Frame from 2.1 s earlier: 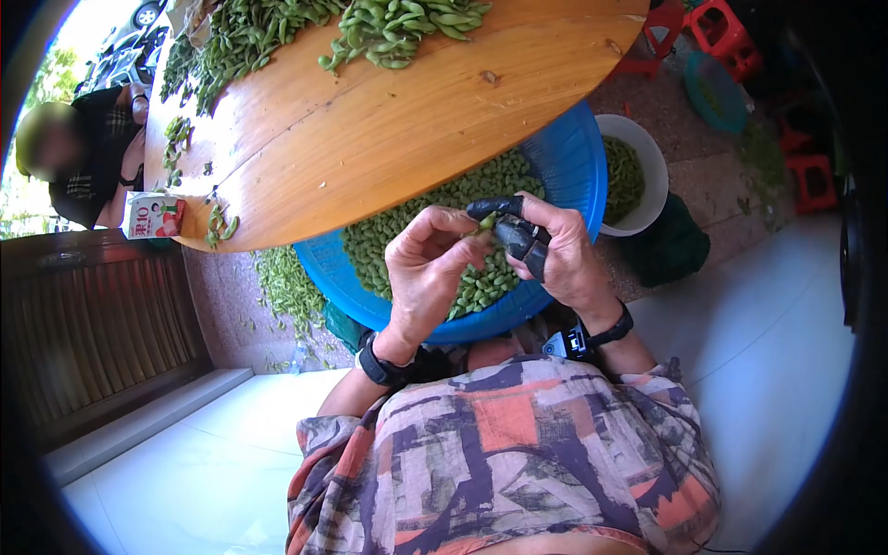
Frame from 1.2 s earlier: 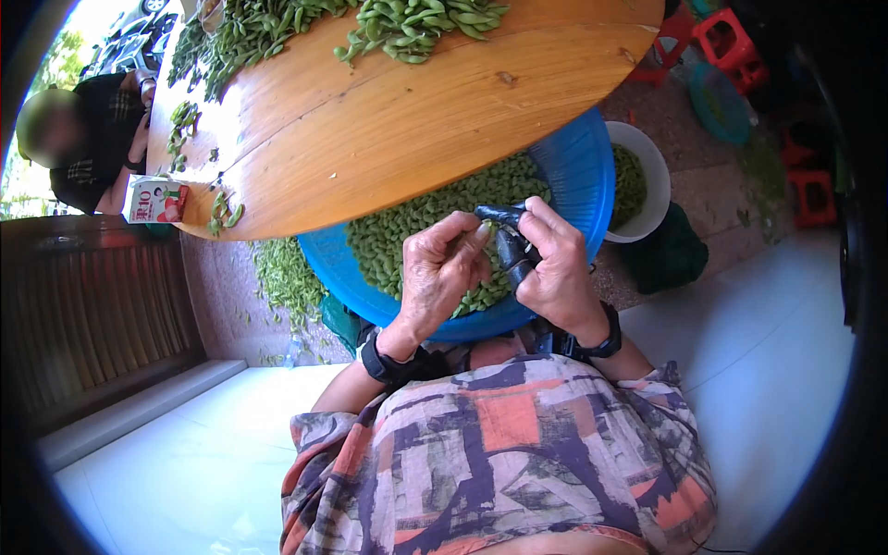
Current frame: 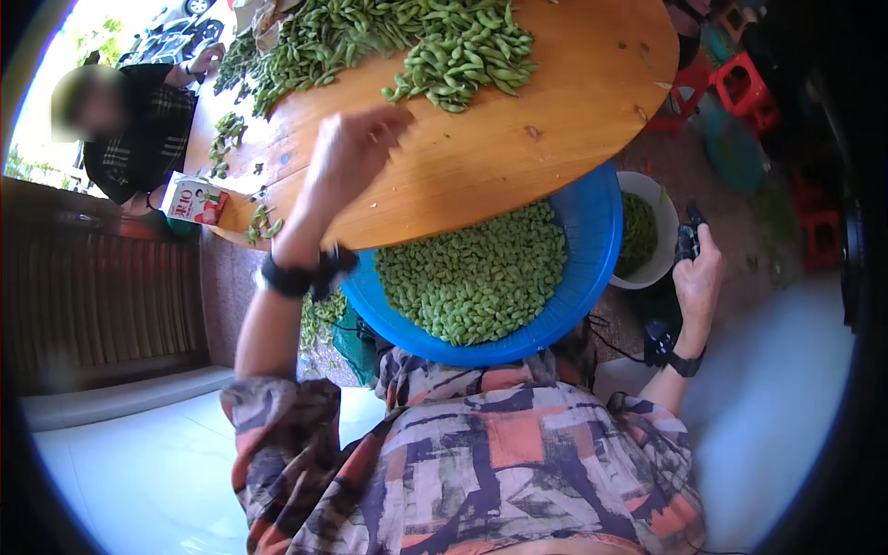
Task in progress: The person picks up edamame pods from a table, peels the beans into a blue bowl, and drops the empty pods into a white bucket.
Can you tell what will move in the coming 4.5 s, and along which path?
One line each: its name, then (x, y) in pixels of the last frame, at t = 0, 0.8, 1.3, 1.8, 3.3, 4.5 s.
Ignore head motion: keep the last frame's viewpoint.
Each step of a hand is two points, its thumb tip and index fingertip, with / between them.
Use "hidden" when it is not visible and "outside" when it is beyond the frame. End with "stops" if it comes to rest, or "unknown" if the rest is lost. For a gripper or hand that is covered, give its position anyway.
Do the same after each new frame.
green edamame pod: hidden (492, 205) (518, 257) (518, 259) hidden hidden
left hand: (398, 137)/(408, 128) (486, 212)/(483, 202) (513, 264)/(511, 266) (513, 267)/(509, 267) (583, 102)/(567, 78) (417, 142)/(413, 137)
right hand: (690, 258)/(688, 220) (553, 235)/(530, 212) (549, 260)/(525, 260) (550, 266)/(528, 264) (669, 239)/(660, 222) (597, 250)/(565, 209)

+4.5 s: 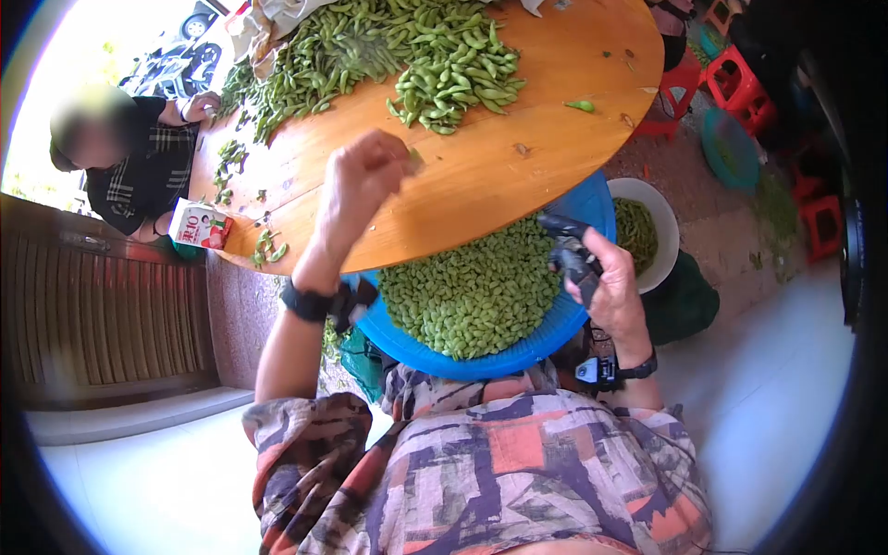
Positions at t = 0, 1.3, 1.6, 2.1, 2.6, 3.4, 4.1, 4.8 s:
green edamame pod: (415, 158) (500, 279) (499, 287) hidden hidden hidden hidden hidden
heap of green edamame pods: (455, 75) (455, 75) (455, 75) (455, 75) (455, 75) (466, 82) (448, 156) (447, 156)
left hand: (411, 166)/(407, 161) (494, 284)/(480, 271) (493, 293)/(492, 267) (446, 290)/(460, 282) (324, 322)/(313, 299) (459, 51)/(444, 32) (435, 115)/(456, 106) (495, 280)/(504, 257)
right hand: (586, 259)/(556, 221) (533, 283)/(503, 272) (530, 300)/(516, 285) (632, 151)/(625, 128) (670, 167)/(661, 144) (499, 49)/(484, 24) (551, 115)/(532, 81) (547, 278)/(535, 249)

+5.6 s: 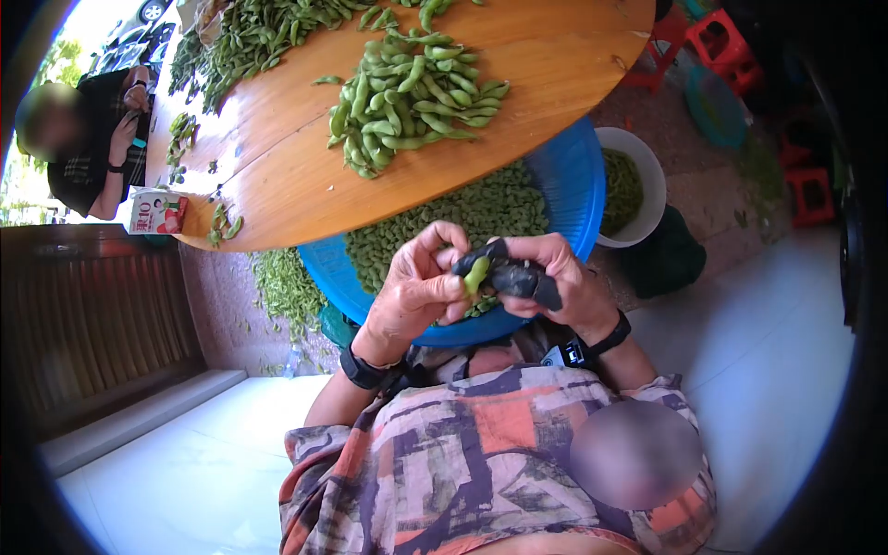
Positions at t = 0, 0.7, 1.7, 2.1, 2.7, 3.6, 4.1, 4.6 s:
green edamame pod: (476, 273) hidden (478, 248) (481, 266) (473, 253) (460, 233) (464, 225) (465, 238)
left hand: (464, 286)/(461, 251) (463, 278)/(473, 243) (479, 258)/(477, 252) (476, 269)/(484, 263) (483, 259)/(471, 265) (458, 235)/(476, 223) (467, 227)/(486, 237) (460, 230)/(481, 231)
right hand: (512, 277)/(492, 280) (509, 280)/(501, 267) (515, 269)/(504, 255) (512, 268)/(499, 265) (500, 266)/(498, 257) (496, 260)/(488, 237) (507, 243)/(488, 218) (522, 207)/(493, 211)

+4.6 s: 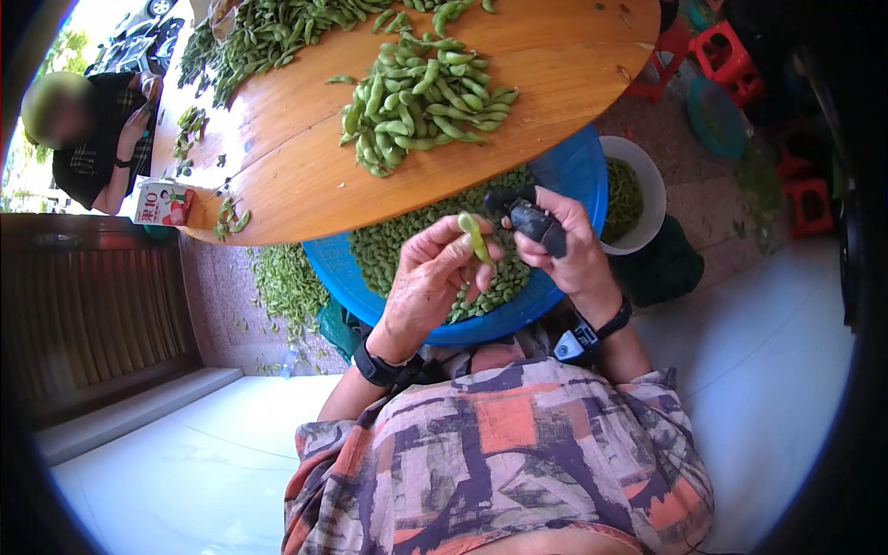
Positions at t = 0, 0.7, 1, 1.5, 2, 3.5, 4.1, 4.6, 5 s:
green edamame pod: (475, 237) (481, 239) (484, 228) (513, 216) hidden hidden hidden hidden hidden
green edamame pod: hidden hidden hidden hidden hidden (488, 243) (477, 227) (481, 240) (482, 241)
left hand: (470, 230)/(490, 232) (482, 241)/(480, 248) (496, 247)/(493, 249) (482, 246)/(492, 243) (464, 240)/(477, 231) (492, 252)/(477, 218) (463, 225)/(473, 223) (471, 233)/(482, 227) (472, 232)/(481, 239)
right hand: (531, 209)/(502, 212) (495, 253)/(485, 224) (503, 243)/(492, 214) (554, 235)/(546, 209) (665, 227)/(664, 189) (519, 254)/(501, 244) (502, 247)/(501, 211) (512, 250)/(498, 213) (504, 252)/(490, 218)

